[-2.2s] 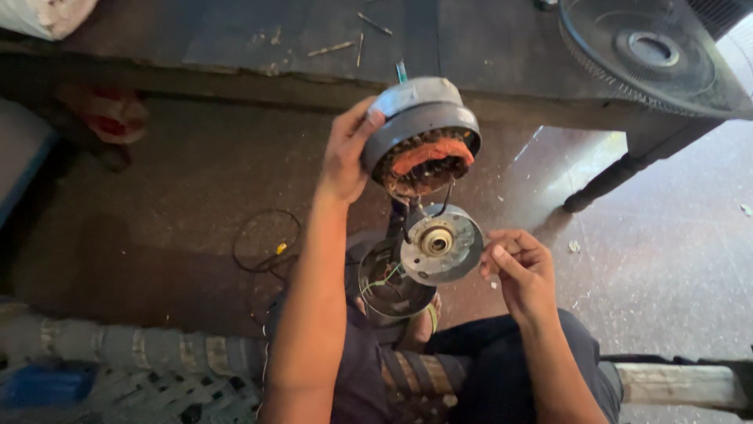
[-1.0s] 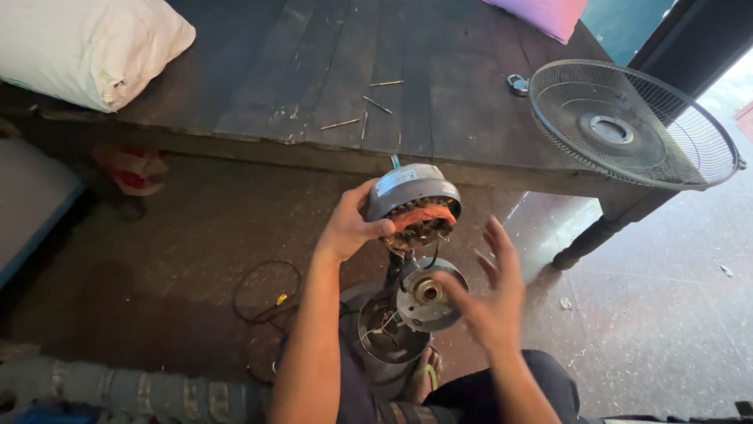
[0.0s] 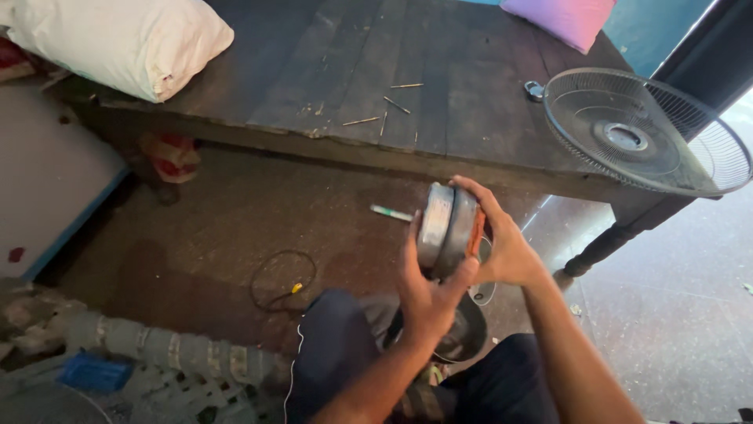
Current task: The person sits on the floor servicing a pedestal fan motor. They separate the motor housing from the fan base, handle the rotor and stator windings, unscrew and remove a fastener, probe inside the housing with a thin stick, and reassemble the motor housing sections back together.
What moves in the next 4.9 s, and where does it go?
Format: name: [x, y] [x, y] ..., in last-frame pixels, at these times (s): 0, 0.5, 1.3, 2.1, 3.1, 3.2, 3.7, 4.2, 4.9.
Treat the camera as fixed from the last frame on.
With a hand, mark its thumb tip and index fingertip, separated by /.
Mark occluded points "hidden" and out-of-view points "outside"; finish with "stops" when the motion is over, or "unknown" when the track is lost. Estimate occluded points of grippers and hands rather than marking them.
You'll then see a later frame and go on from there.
grey fan motor with shaft and orange windings: [448, 231] [435, 247] [435, 249] [432, 251] [419, 250] [417, 250] [417, 250] [428, 251] [430, 250]
silver motor end cap with brass bearing: [484, 289] hidden hidden hidden [482, 269] [484, 273] [482, 276] [470, 277] hidden
left hand: [472, 264]/[421, 215] [428, 293]/[400, 245] [417, 278]/[416, 220] [406, 307]/[409, 210] [398, 308]/[411, 196] [395, 308]/[413, 196] [403, 305]/[418, 202] [399, 307]/[422, 194] [392, 312]/[402, 217]
right hand: [452, 273]/[458, 177] [440, 316]/[449, 185] [435, 313]/[455, 201] [437, 316]/[464, 198] [485, 301]/[487, 236] [478, 293]/[480, 238] [481, 278]/[483, 242] [489, 287]/[490, 245] [432, 316]/[479, 204]

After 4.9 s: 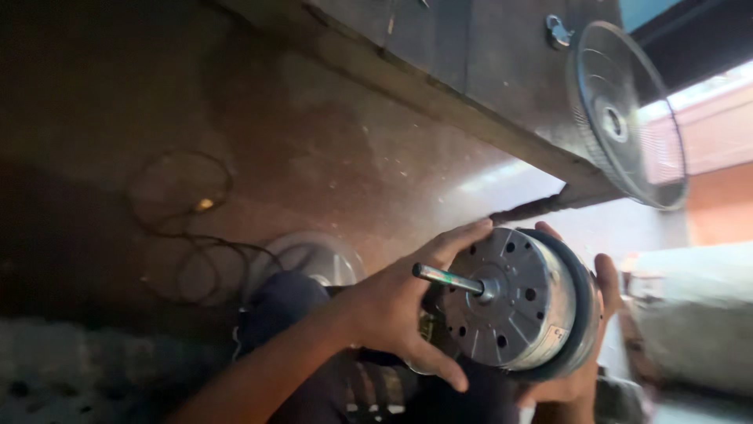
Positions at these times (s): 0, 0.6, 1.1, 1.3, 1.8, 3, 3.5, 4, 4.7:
grey fan motor with shaft and orange windings: [521, 303] [530, 307] [538, 310] [540, 310] [529, 307] [521, 305] [520, 303] [517, 303] [527, 309]
left hand: [455, 386]/[469, 227] [507, 412]/[461, 231] [522, 397]/[475, 233] [511, 394]/[482, 231] [504, 392]/[488, 229] [481, 401]/[473, 227] [504, 394]/[477, 225] [506, 392]/[477, 222] [481, 397]/[464, 234]
right hand: [520, 408]/[603, 252] [554, 342]/[571, 251] [582, 284]/[564, 260] [599, 287]/[568, 266] [515, 398]/[592, 261] [506, 393]/[594, 257] [502, 394]/[578, 251] [498, 393]/[572, 249] [505, 387]/[587, 263]

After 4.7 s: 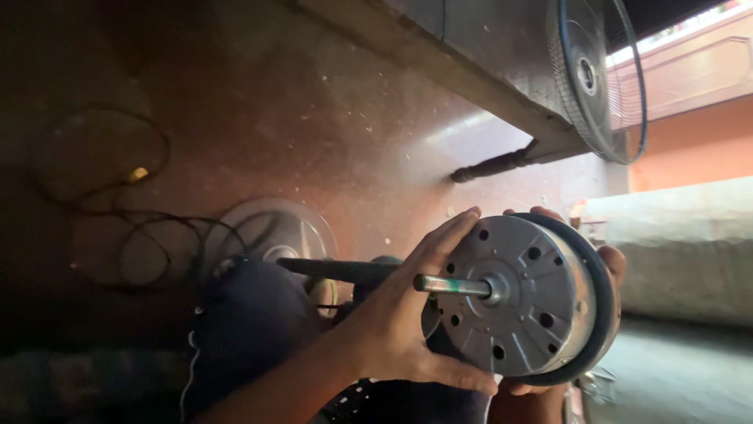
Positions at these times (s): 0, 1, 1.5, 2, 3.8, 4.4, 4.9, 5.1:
grey fan motor with shaft and orange windings: [527, 298] [523, 297] [526, 282] stops
long thin brass bolt: hidden hidden hidden hidden outside [533, 78] [461, 269] [453, 266]
left hand: [482, 397]/[461, 220] [448, 396]/[379, 231] outside/[181, 398] outside [201, 317]/[137, 292] [298, 379]/[238, 325] [468, 334]/[444, 335] [444, 327]/[433, 329]
right hand: [510, 390]/[594, 248] [504, 317]/[519, 296] [472, 332]/[457, 333] [433, 349]/[422, 326] outside [576, 155]/[567, 143] [575, 288]/[573, 259] [624, 239]/[641, 205]

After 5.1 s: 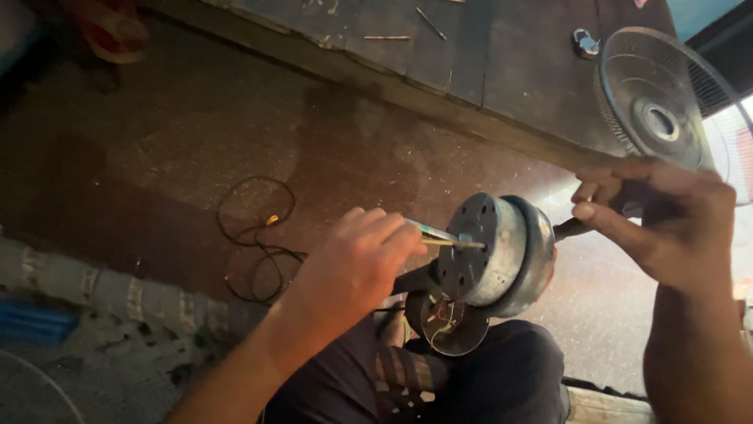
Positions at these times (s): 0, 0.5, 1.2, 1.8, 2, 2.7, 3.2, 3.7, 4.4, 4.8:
long thin brass bolt: [453, 243] [452, 239] [410, 233] [376, 235] [393, 236] [448, 240] [456, 239] [457, 241] [460, 237] [475, 244]
left hand: [418, 253]/[409, 252] [419, 239]/[417, 238] [395, 222]/[402, 215] [371, 227]/[382, 219] [379, 232]/[394, 223] [424, 243]/[437, 228] [425, 237]/[441, 226] [436, 244]/[443, 230] [463, 289]/[458, 228] [480, 304]/[469, 237]
right hand: [577, 209]/[586, 181] [566, 259]/[575, 243] [572, 277]/[561, 232] [499, 324]/[553, 206] [486, 322]/[538, 209] [464, 306]/[503, 185] [464, 307]/[502, 190] [469, 302]/[502, 193] [483, 305]/[510, 200] [486, 297]/[507, 200]

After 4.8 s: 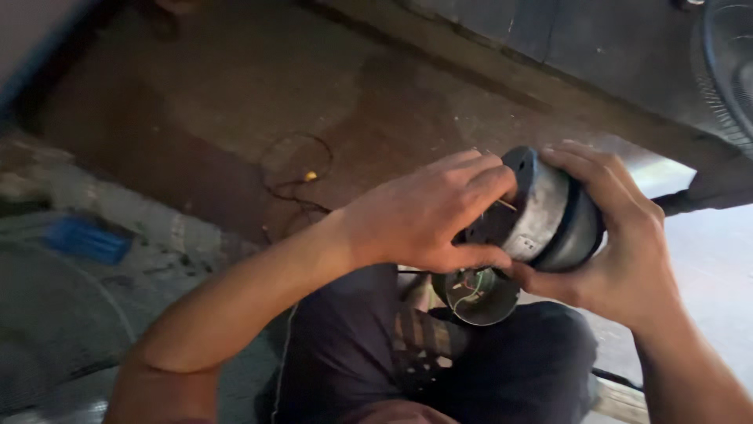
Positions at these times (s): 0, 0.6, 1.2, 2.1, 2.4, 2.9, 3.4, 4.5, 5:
long thin brass bolt: [506, 204] [520, 214] [515, 209] [541, 152] [532, 147] [531, 177] [561, 152] hidden [446, 345]
left hand: [503, 269]/[501, 196] [501, 254]/[517, 189] [473, 212]/[474, 201] [473, 274]/[502, 146] [470, 267]/[511, 149] [466, 266]/[531, 150] [479, 271]/[521, 155] [334, 208]/[335, 191] [465, 374]/[472, 339]
right hand: [512, 263]/[550, 155] [503, 270]/[550, 151] [505, 266]/[550, 152] [505, 270]/[550, 153] [505, 294]/[602, 147] [498, 283]/[591, 158] [499, 284]/[591, 161] [573, 288]/[617, 215] [453, 371]/[453, 354]

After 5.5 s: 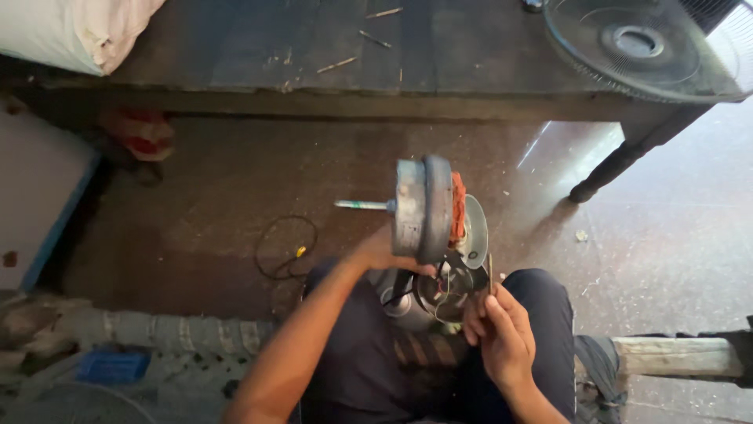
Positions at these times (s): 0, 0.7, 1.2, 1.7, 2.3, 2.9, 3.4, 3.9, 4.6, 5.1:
grey fan motor with shaft and orange windings: [427, 208] [428, 198] [422, 181] [429, 186] [432, 219] [436, 204] [417, 208] [426, 219] [452, 213] [468, 211]
silver motor end cap with brass bearing: [473, 232] [475, 224] [364, 182] [363, 192] [353, 221] [390, 221] [390, 221] [390, 221] hidden hidden
long thin brass bolt: [491, 276] [510, 296] [508, 277] [531, 237] [536, 260] [503, 256] [542, 281] [534, 272] [520, 265] [506, 257]
left hand: [428, 273]/[430, 233] [433, 241]/[414, 209] [426, 210]/[403, 200] [435, 210]/[409, 208] [440, 259]/[431, 249] [399, 175]/[419, 176] [428, 186]/[451, 181] [434, 193]/[456, 184] [414, 169]/[444, 174] [415, 167]/[452, 172]
right hand: [492, 299]/[485, 314] [512, 319]/[504, 334] [500, 301]/[492, 314] [449, 274]/[495, 250] [495, 309]/[511, 264] [525, 273]/[514, 287] [546, 290]/[549, 294] [536, 283]/[543, 287] [526, 278]/[531, 287] [518, 268]/[524, 278]

